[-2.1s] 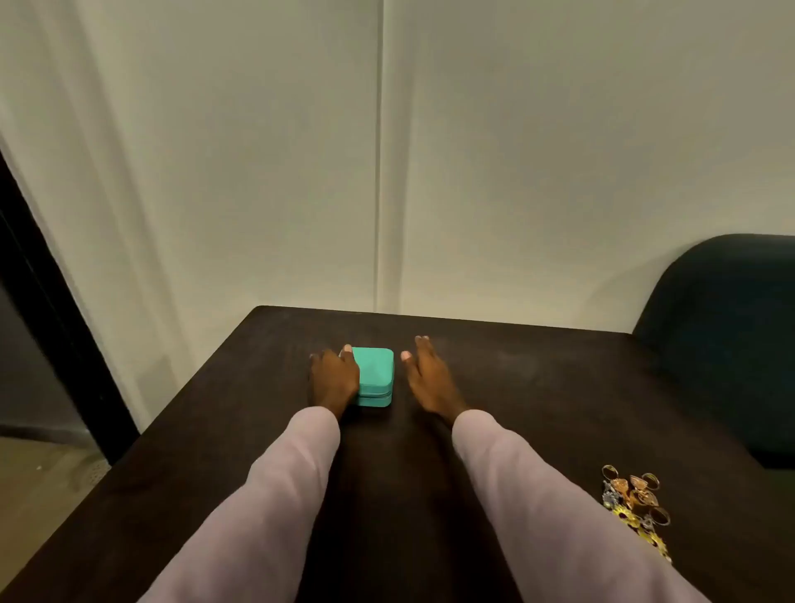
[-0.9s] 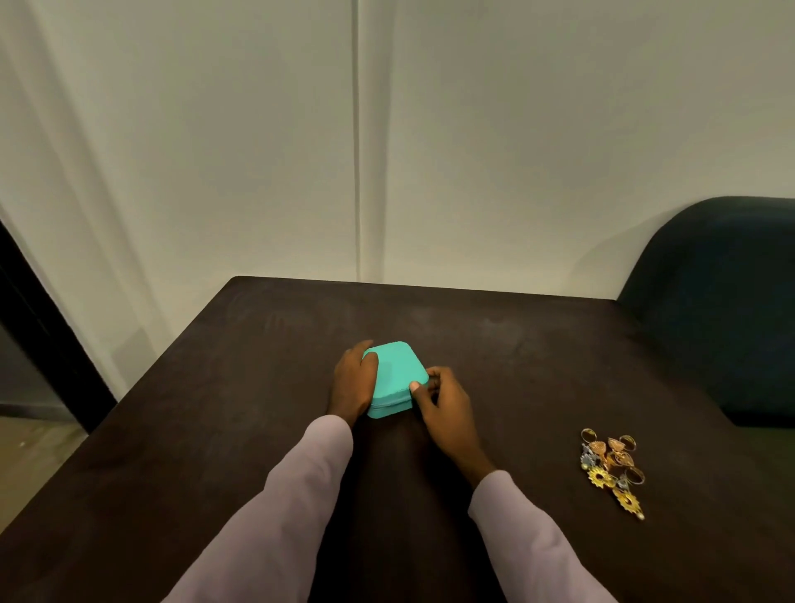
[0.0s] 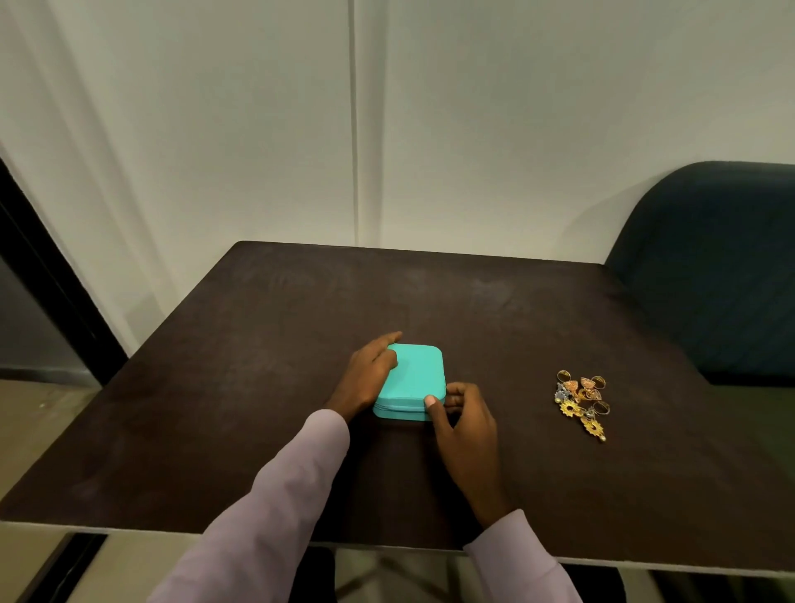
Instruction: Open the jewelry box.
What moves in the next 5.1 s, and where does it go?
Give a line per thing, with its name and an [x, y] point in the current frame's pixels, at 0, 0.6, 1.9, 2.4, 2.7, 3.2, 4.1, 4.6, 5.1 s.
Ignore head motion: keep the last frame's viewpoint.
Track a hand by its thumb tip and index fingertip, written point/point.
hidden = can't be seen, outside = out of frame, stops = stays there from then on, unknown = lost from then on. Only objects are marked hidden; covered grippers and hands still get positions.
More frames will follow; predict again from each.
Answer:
left hand: [392, 352]/[399, 332] [416, 388]/[403, 345] [415, 389]/[401, 345] [417, 390]/[401, 347] [416, 388]/[403, 346] [392, 417]/[361, 413] [359, 398]/[354, 401] [363, 358]/[362, 360] [373, 348]/[368, 353]
right hand: [431, 395]/[441, 389] [439, 349]/[414, 343] [453, 403]/[447, 408] [399, 418]/[398, 426] [380, 413]/[379, 417] [407, 409]/[400, 355] stops

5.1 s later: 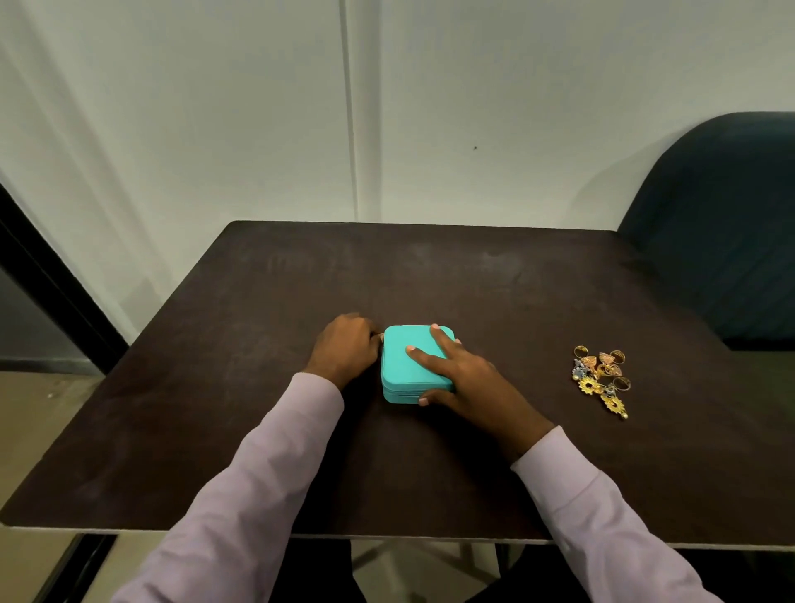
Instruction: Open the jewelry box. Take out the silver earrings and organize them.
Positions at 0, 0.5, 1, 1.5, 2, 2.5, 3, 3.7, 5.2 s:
turquoise jewelry box: [417, 362] [417, 363] [417, 363] [419, 365] [418, 364] [419, 364] [418, 364] [419, 343] [420, 338]
left hand: [381, 330]/[376, 335] [388, 325]/[385, 327] [381, 330]/[394, 329] [388, 335]/[397, 331] [381, 335]/[383, 326] [377, 350]/[382, 317] [407, 397]/[391, 337] [409, 392]/[391, 331] [384, 295]/[383, 289]
right hand: [420, 394]/[409, 339] [421, 394]/[409, 340] [421, 394]/[409, 340] [423, 396]/[410, 343] [418, 392]/[410, 342] [419, 393]/[411, 341] [418, 371]/[423, 328] [430, 268]/[436, 279] [455, 297]/[463, 291]

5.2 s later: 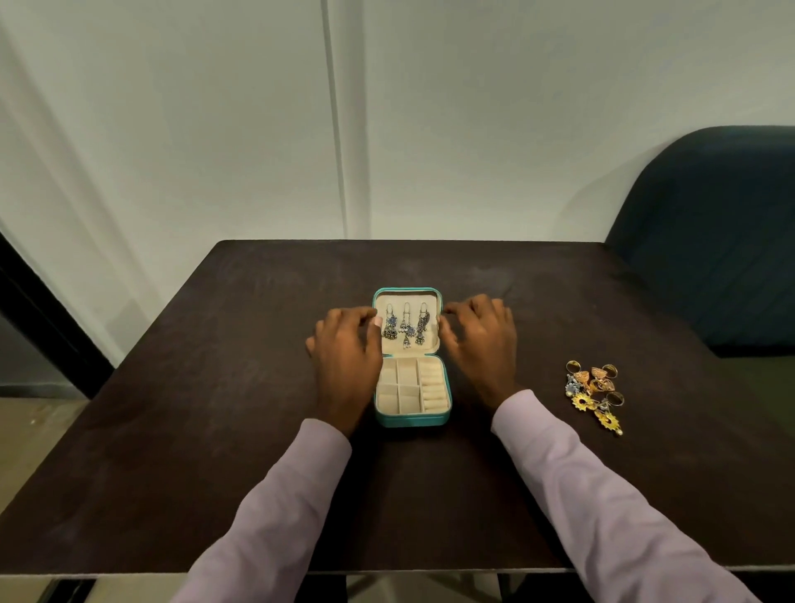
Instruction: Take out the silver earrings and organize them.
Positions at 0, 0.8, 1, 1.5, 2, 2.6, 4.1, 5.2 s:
silver dangling earring: [422, 326] [422, 326] [422, 326] [422, 326] [425, 327] [423, 328] [429, 326] [497, 353]
left hand: [373, 316]/[372, 310] [397, 349]/[391, 350] [397, 349]/[389, 349] [402, 346]/[399, 340] [402, 346]/[397, 343] [400, 353]/[398, 347] [392, 344]/[391, 333] [491, 356]/[483, 350]
right hand: [445, 316]/[453, 309] [429, 336]/[439, 335] [430, 339]/[440, 340] [431, 341]/[440, 346] [432, 325]/[441, 323] [438, 311]/[447, 315] [440, 307]/[446, 307] [518, 346]/[509, 350]

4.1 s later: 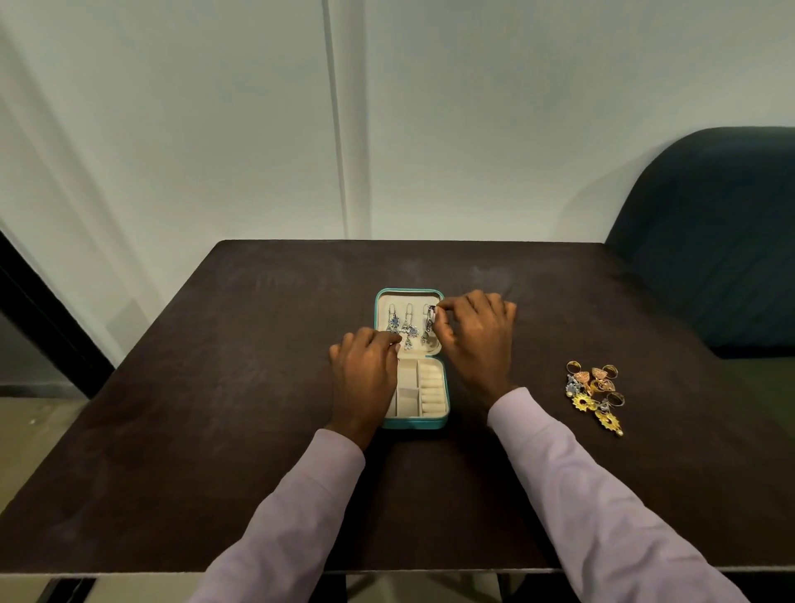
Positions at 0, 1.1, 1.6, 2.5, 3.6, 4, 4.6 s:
silver dangling earring: [430, 327] [496, 352] [522, 396] [517, 431] hidden hidden hidden
left hand: [392, 344]/[392, 334] [493, 357]/[485, 350] [507, 387]/[505, 386] [519, 431]/[507, 423] [421, 356]/[413, 358] [421, 360]/[420, 360] [411, 356]/[405, 345]
right hand: [442, 308]/[447, 308] [519, 347]/[511, 351] [542, 387]/[531, 393] [525, 422]/[520, 417] [421, 325]/[426, 323] [408, 324]/[417, 317] [420, 319]/[426, 321]

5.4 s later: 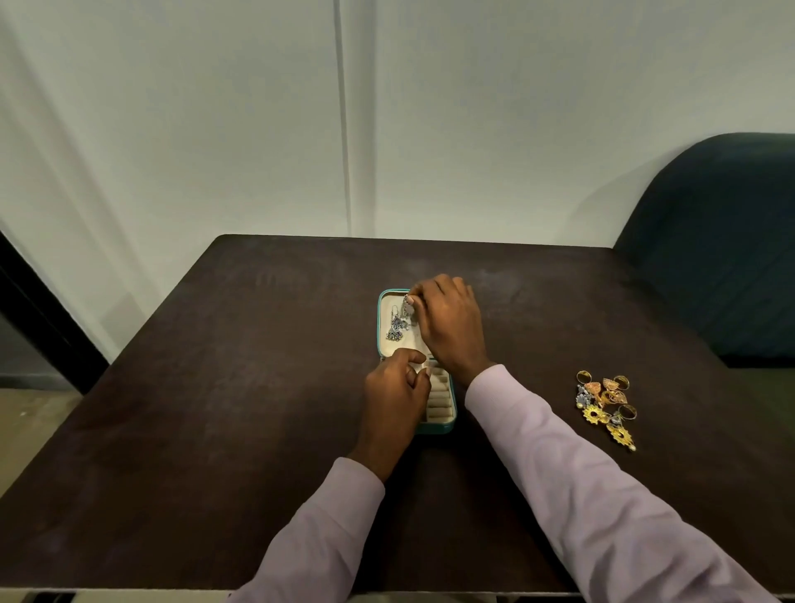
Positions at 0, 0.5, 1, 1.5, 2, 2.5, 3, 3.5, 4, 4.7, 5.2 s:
silver dangling earring: [407, 310] [425, 312] [481, 389] [503, 393] [510, 424] stops
left hand: [424, 365]/[419, 353] [427, 365]/[422, 353] [458, 381]/[450, 377] [504, 403]/[492, 381] [507, 437]/[494, 425] [512, 434]/[492, 424] [502, 392]/[489, 385] [375, 305]/[370, 289] [382, 321]/[387, 302] stops
right hand: [412, 296]/[416, 298] [437, 295]/[436, 298] [494, 374]/[488, 377] [520, 388]/[508, 388] [523, 408]/[518, 410] [517, 415]/[512, 413] [514, 390]/[510, 385] [429, 316]/[432, 319] [404, 325]/[409, 326] [407, 311]/[410, 311] [403, 310]/[403, 306]

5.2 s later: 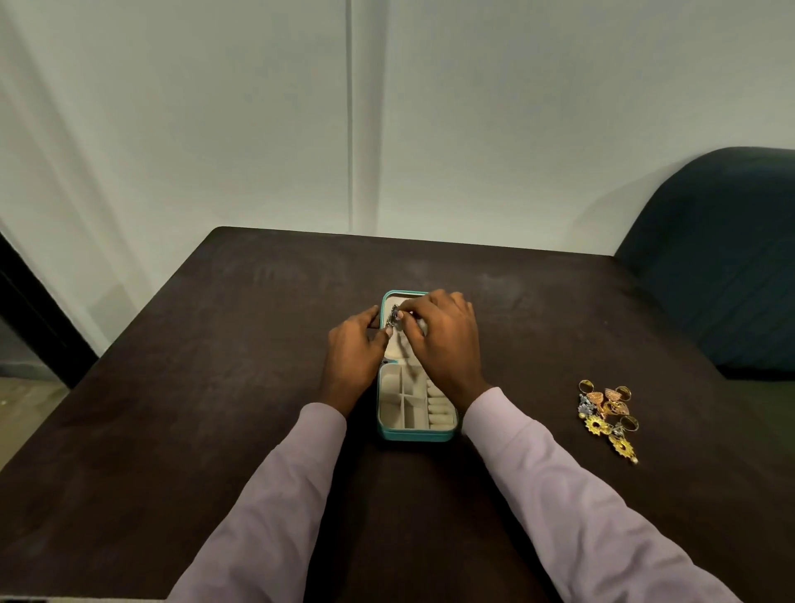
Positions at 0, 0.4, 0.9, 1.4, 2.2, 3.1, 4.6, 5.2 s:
silver dangling earring: [395, 318] [424, 342] [449, 380] [481, 419] [514, 444] [551, 491] [665, 393] [732, 348]
left hand: [387, 324]/[387, 304] [389, 340]/[379, 312] [391, 352]/[382, 324] [386, 358]/[365, 329] [456, 374]/[455, 345] [545, 479]/[550, 438] [652, 411]/[630, 366] [708, 377]/[706, 340]
right hand: [407, 313]/[407, 309] [433, 338]/[437, 330] [461, 379]/[462, 370] [491, 421]/[490, 410] [523, 437]/[518, 433] [582, 469]/[570, 460] [663, 362]/[630, 340] [759, 298]/[720, 273]

